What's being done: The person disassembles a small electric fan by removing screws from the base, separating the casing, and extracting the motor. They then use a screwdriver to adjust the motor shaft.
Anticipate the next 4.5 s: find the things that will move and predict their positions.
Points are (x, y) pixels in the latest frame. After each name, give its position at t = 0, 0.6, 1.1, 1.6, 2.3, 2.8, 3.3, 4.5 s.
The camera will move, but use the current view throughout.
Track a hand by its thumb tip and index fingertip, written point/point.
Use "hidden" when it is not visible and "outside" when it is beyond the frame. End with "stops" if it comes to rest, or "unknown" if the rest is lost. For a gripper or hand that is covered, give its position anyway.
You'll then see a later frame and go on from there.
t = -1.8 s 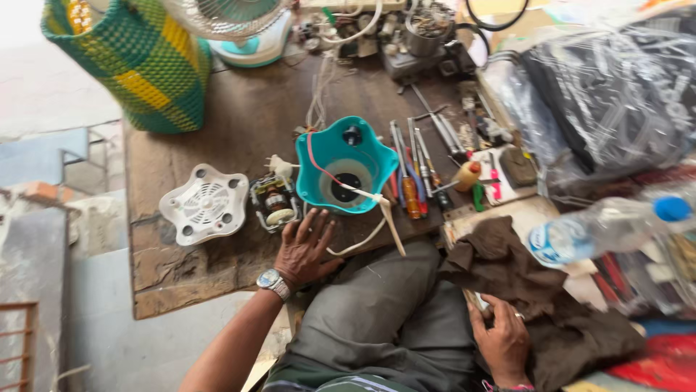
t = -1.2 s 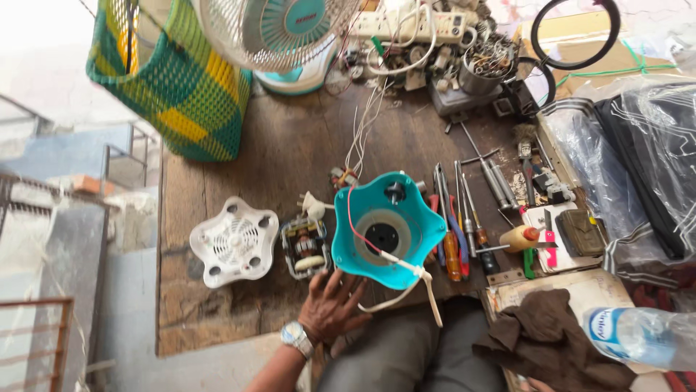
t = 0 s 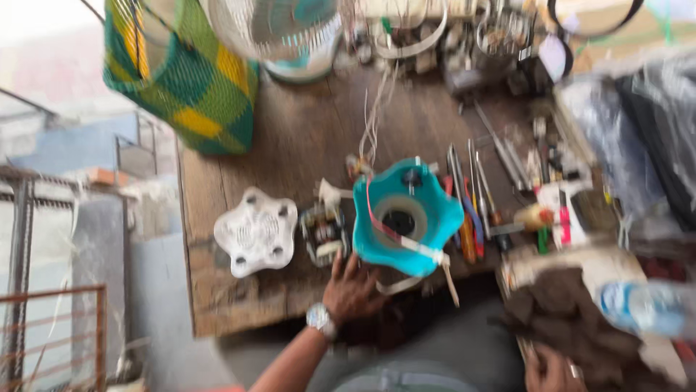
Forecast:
teal plastic appliance housing: (406, 218) (406, 218) (416, 240) (413, 225) (412, 215) (412, 211) stops
orange-handled screwdriver: (465, 234) (465, 234) (465, 234) (468, 235) (523, 205) (571, 202) (474, 203) (468, 205)
left hand: (388, 303)/(379, 272) (391, 291)/(367, 249) (392, 294)/(374, 277) (419, 288)/(371, 230) (434, 289)/(428, 251) (424, 273)/(425, 265) stops
right hand: (531, 343)/(538, 342) (471, 341)/(478, 330) (478, 255)/(485, 244) (463, 259)/(481, 243) (531, 198)/(553, 189) (554, 213)/(613, 186) (459, 209)/(478, 176) (445, 216)/(476, 196)

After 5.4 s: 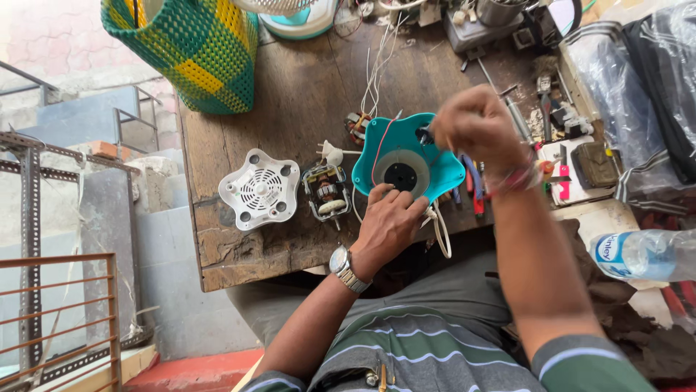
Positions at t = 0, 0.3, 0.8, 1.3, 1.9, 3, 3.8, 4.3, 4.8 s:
teal plastic appliance housing: (406, 157) (405, 157) (405, 155) (414, 155) (435, 24) (418, 40) stops
orange-handled screwdriver: (461, 140) (458, 140) (473, 137) (487, 135) (638, 178) (487, 175) (497, 166) stops
white power cord with plug: (440, 231) (440, 231) (440, 231) (440, 231) (440, 231) (440, 231) (441, 132) (443, 46) (422, 37)
left hand: (422, 214)/(424, 205) (420, 216)/(424, 207) (421, 216)/(426, 207) (418, 213)/(429, 202) (441, 83)/(450, 80) (405, 246)/(408, 228) (371, 103)/(336, 67) (395, 82)/(388, 70) outside
right hand: (449, 112)/(451, 131) (469, 99)/(462, 109) (451, 99)/(451, 122) (458, 140)/(484, 124) (663, 223)/(675, 206) (477, 208)/(475, 191) (480, 77)/(471, 91) (522, 5)/(496, 15) (431, 155)/(432, 143)

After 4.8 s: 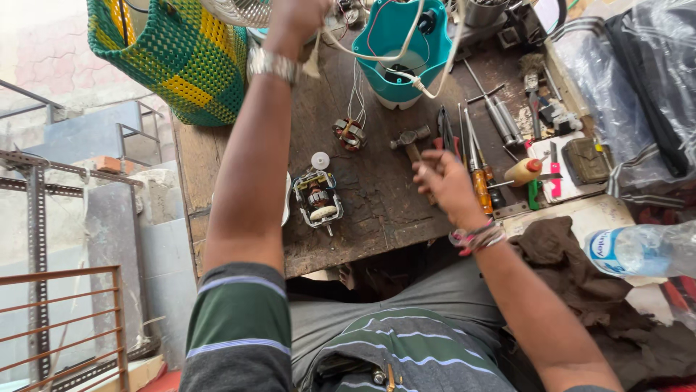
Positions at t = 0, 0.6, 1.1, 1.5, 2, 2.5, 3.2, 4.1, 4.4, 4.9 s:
white power cord with plug: (405, 52) (384, 69) stops
metal-framed electric motor: (318, 198) (329, 173) (312, 190) (329, 203) (389, 185) (390, 182) (389, 191) (380, 187) (383, 183) (385, 185)
left hand: (326, 9)/(315, 4) (334, 194)/(294, 175) (346, 200)/(291, 179) (361, 209)/(310, 179) (402, 198)/(355, 171) (401, 211)/(366, 157) (407, 205)/(388, 142) (407, 208)/(361, 160) stops
right hand: (421, 167)/(422, 154) (422, 178)/(415, 158) (411, 211)/(402, 193) (409, 208)/(406, 193) (427, 200)/(420, 184) (399, 214)/(423, 179) (404, 217)/(425, 183) (414, 213)/(425, 185) (412, 215)/(417, 192) (409, 211)/(414, 208)

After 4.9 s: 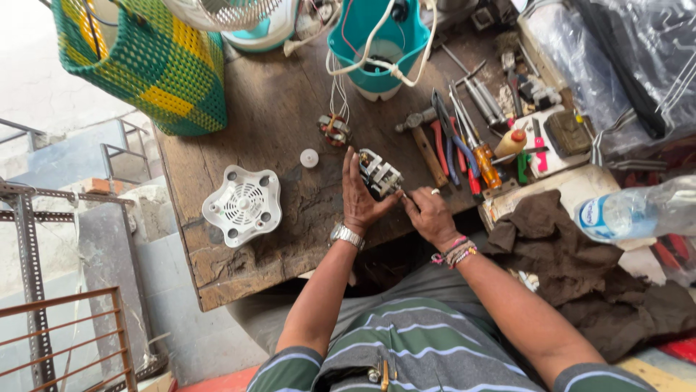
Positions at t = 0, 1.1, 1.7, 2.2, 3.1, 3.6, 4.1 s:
teal plastic appliance housing: (378, 44) (322, 27) stops
small dark part: hidden hidden (385, 76) (390, 98) (391, 98) (392, 95) hidden
right hand: (403, 200)/(407, 197) (357, 31)/(363, 15) (382, 77)/(380, 71) (383, 98)/(384, 88) (385, 98)/(385, 92) (388, 90)/(387, 85) (391, 9)/(386, 21)

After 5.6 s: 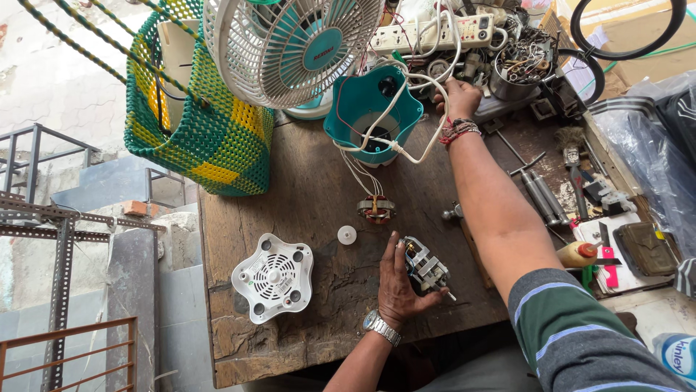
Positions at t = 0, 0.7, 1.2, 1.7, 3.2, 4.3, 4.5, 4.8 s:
white power strip: (433, 34) (431, 28) (418, 14) outside hidden hidden (411, 16) (411, 16)
right hand: (449, 76)/(444, 83) (476, 33)/(471, 1) unknown

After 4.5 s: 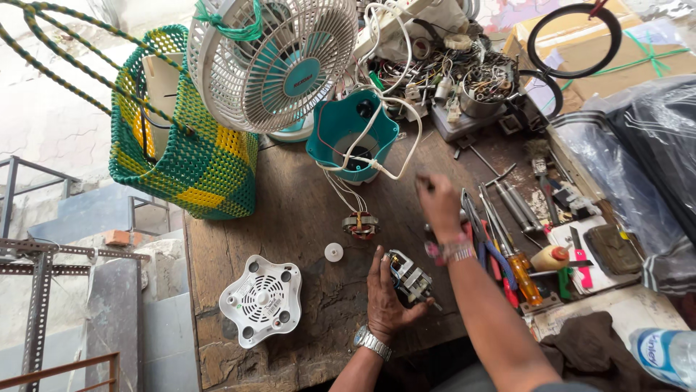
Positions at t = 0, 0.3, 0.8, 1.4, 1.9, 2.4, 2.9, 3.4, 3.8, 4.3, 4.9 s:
right hand: (418, 182)/(419, 174) (441, 255)/(440, 243) (450, 275)/(445, 264) (449, 274)/(444, 264) (449, 274)/(445, 264) (449, 274)/(444, 264) (449, 276)/(444, 264) (439, 275)/(465, 255) (439, 274)/(448, 247) (444, 273)/(445, 254) (470, 171)/(496, 143)

